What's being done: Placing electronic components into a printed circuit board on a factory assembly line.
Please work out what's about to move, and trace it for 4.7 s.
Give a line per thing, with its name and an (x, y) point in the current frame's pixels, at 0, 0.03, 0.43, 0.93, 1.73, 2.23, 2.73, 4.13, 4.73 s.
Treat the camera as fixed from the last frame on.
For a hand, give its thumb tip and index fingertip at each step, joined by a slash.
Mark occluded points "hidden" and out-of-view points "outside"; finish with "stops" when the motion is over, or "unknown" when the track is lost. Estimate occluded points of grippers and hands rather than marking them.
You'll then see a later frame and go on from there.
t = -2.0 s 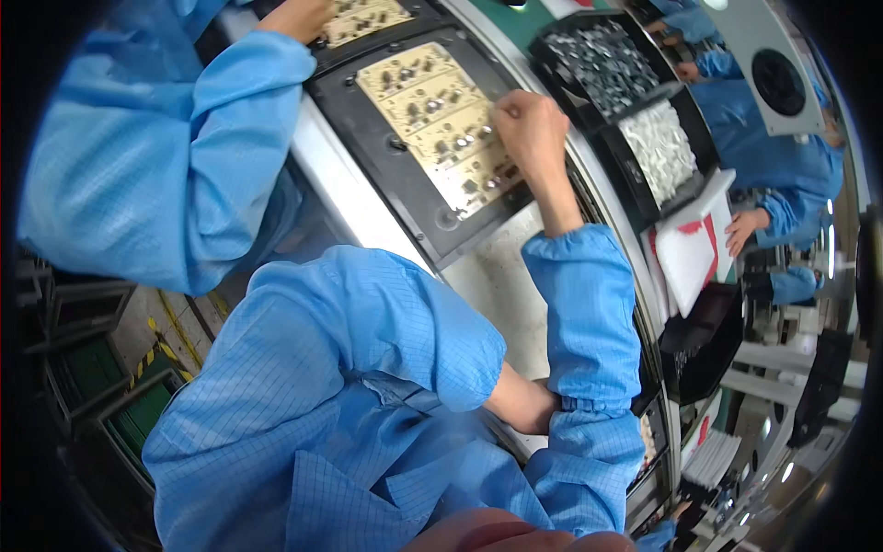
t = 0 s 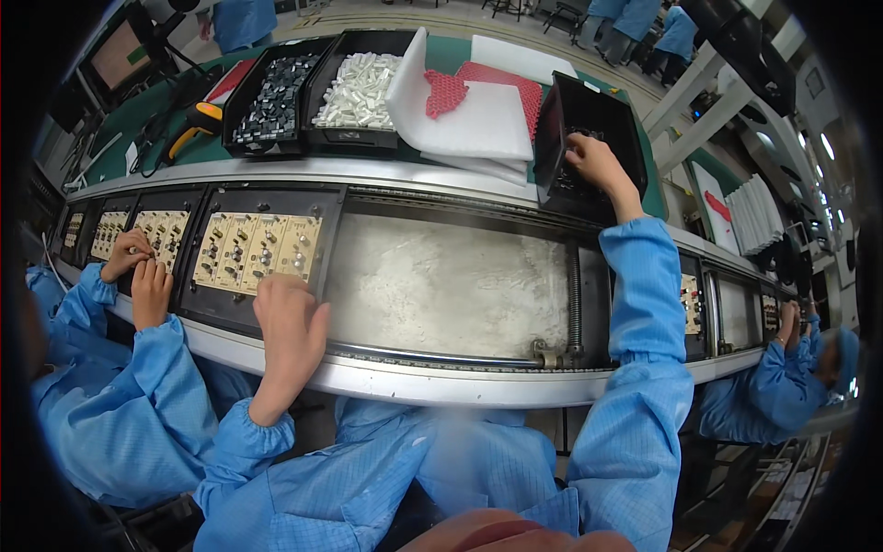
black carrier with beige circuit board: (257, 253) (261, 253) (354, 263) (400, 272) stops
small black disc component: hidden hidden hidden hidden (505, 257) (482, 291) (502, 256) (494, 276) (472, 299)
small red component: hidden hidden hidden hidden (461, 228) (437, 240) hidden hidden hidden
left hand: (323, 314)/(314, 305) (327, 316)/(317, 307) (453, 347)/(443, 329) (443, 115)/(435, 106) (452, 232)/(455, 222) (433, 243)/(435, 236) (452, 294)/(460, 289) (439, 286)/(438, 279) (386, 250)/(388, 246)
right hand: (567, 152)/(566, 138) (569, 155)/(569, 143) (586, 160)/(592, 156) (594, 165)/(596, 166) (509, 269)/(509, 257) (488, 297)/(492, 291) (509, 261)/(515, 256) (503, 293)/(506, 283) (482, 304)/(486, 297)

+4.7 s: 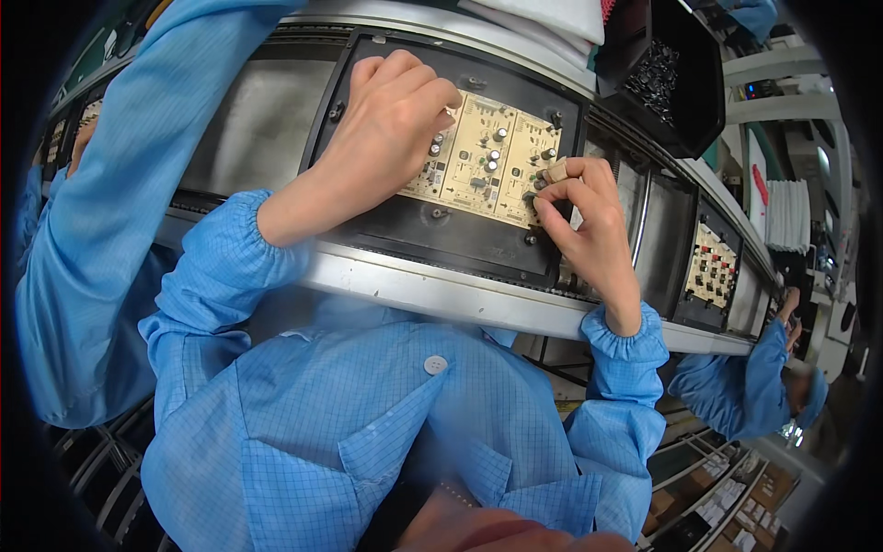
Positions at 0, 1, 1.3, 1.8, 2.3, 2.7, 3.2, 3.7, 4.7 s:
small black disc component: hidden hidden hidden (634, 95) (627, 116) (592, 119) (505, 170) (493, 185) (489, 184)
left hand: (442, 118)/(446, 113) (527, 141)/(534, 137) (531, 145)/(532, 141) (532, 145)/(533, 144) (527, 143)/(528, 148) (523, 152)/(527, 157) outside outside (494, 135)/(494, 128)
right hand: (544, 207)/(551, 201) (603, 55)/(613, 44) (627, 40)/(634, 39) (634, 100)/(641, 97) (627, 121)/(632, 118) (598, 123)/(605, 114) (514, 183)/(518, 167) (508, 195)/(514, 193) (561, 42)/(577, 26)

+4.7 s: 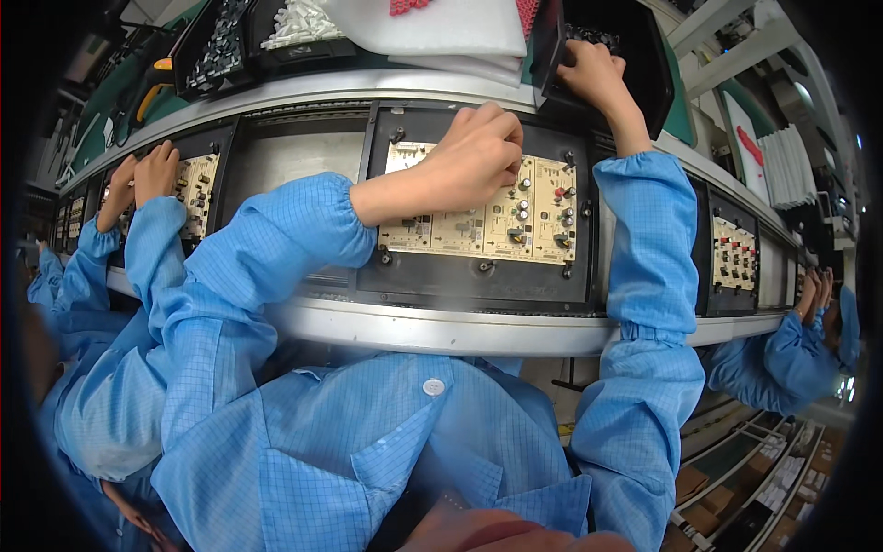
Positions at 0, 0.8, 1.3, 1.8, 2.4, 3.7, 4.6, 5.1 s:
small black disc component: hidden (601, 72) (600, 101) (572, 112) (481, 220) (478, 222) (470, 221) (470, 221)
left hand: (509, 180)/(508, 173) (508, 172)/(501, 167) (499, 174)/(511, 166) (518, 178)/(519, 172) (393, 17)/(390, 10) (433, 146)/(450, 144) (458, 161)/(463, 158) (479, 166)/(481, 170)
right hand: (548, 69)/(559, 49) (603, 72)/(607, 63) (605, 99)/(613, 92) (574, 116)/(578, 94) (505, 231)/(500, 214) (504, 234)/(500, 223) (532, 61)/(543, 45) (519, 26)/(527, 18)

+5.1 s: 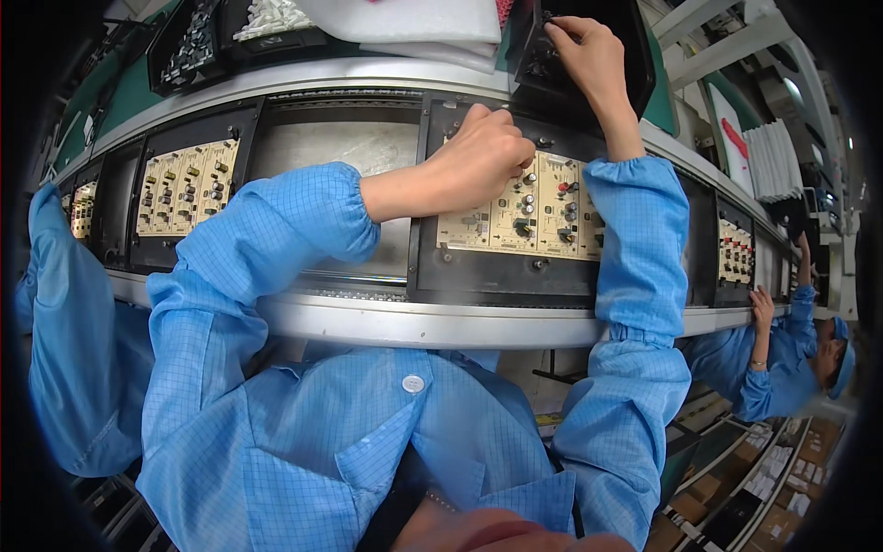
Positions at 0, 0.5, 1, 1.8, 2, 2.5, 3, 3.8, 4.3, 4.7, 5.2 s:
black carrier with beige circuit board: (531, 201) (531, 201) (531, 201) (520, 199) (508, 199) (519, 198) stops
small white connector: hidden hidden hidden hidden hidden hidden hidden hidden (648, 98) (642, 96) (620, 151)
small black disc component: (548, 23) (585, 75) (618, 131) (619, 156) (623, 159) (596, 178) (463, 219) stops
small red component: hidden hidden hidden hidden hidden hidden hidden hidden (423, 159) (444, 161) (467, 165)
left hand: (513, 166)/(514, 171) (512, 169)/(510, 171) (508, 180)/(506, 182) (387, 25)/(402, 12) (421, 0)/outside (436, 5)/(431, 1) (433, 100)/(433, 98) (424, 150)/(430, 149) (390, 158)/(400, 151) (403, 146)/(408, 139) (458, 167)/(462, 162)
right hand: (549, 27)/(555, 19) (589, 77)/(583, 75) (626, 133)/(620, 128) (632, 155)/(616, 152) (632, 160)/(618, 155) (601, 184)/(601, 172) (477, 223)/(484, 220) (480, 218)/(486, 217) (664, 111)/(668, 102) (643, 97)/(649, 96) (624, 164)/(623, 158)

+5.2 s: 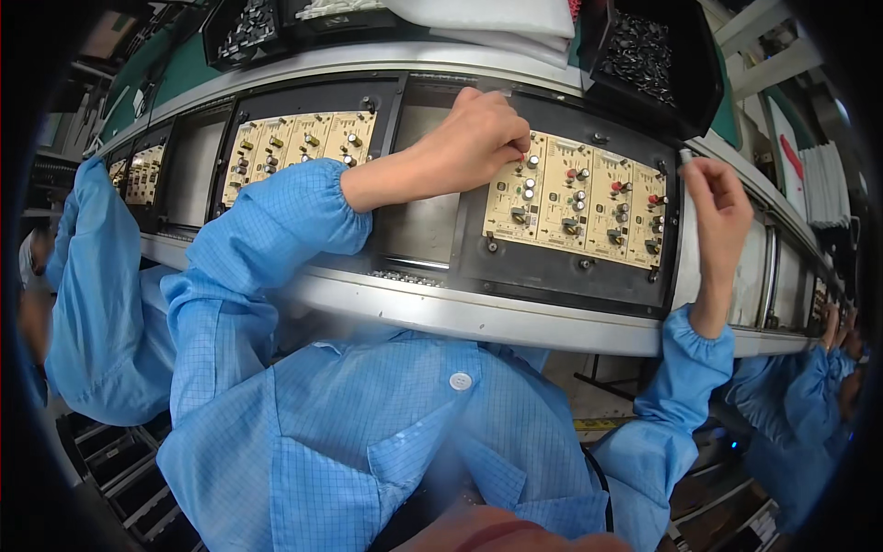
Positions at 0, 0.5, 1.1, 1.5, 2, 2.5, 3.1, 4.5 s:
black carrier with beige circuit board: (579, 199) (579, 199) (579, 199) (579, 199) (584, 197) (652, 212) stops
small white connector: (686, 156) (651, 148) (637, 149) (627, 156) (451, 241) hidden hidden hidden
left hand: (517, 158)/(521, 154) (516, 150)/(518, 155) (514, 163)/(513, 160) (489, 113)/(504, 102) (396, 14)/(403, 4) (290, 27)/(293, 20) outside (288, 90)/(289, 90)
right hand: (690, 170)/(689, 164) (654, 161)/(657, 155) (643, 163)/(646, 157) (633, 176)/(640, 164) (462, 248)/(467, 237) (564, 194)/(575, 187) (343, 114)/(346, 106) (344, 78)/(342, 54)

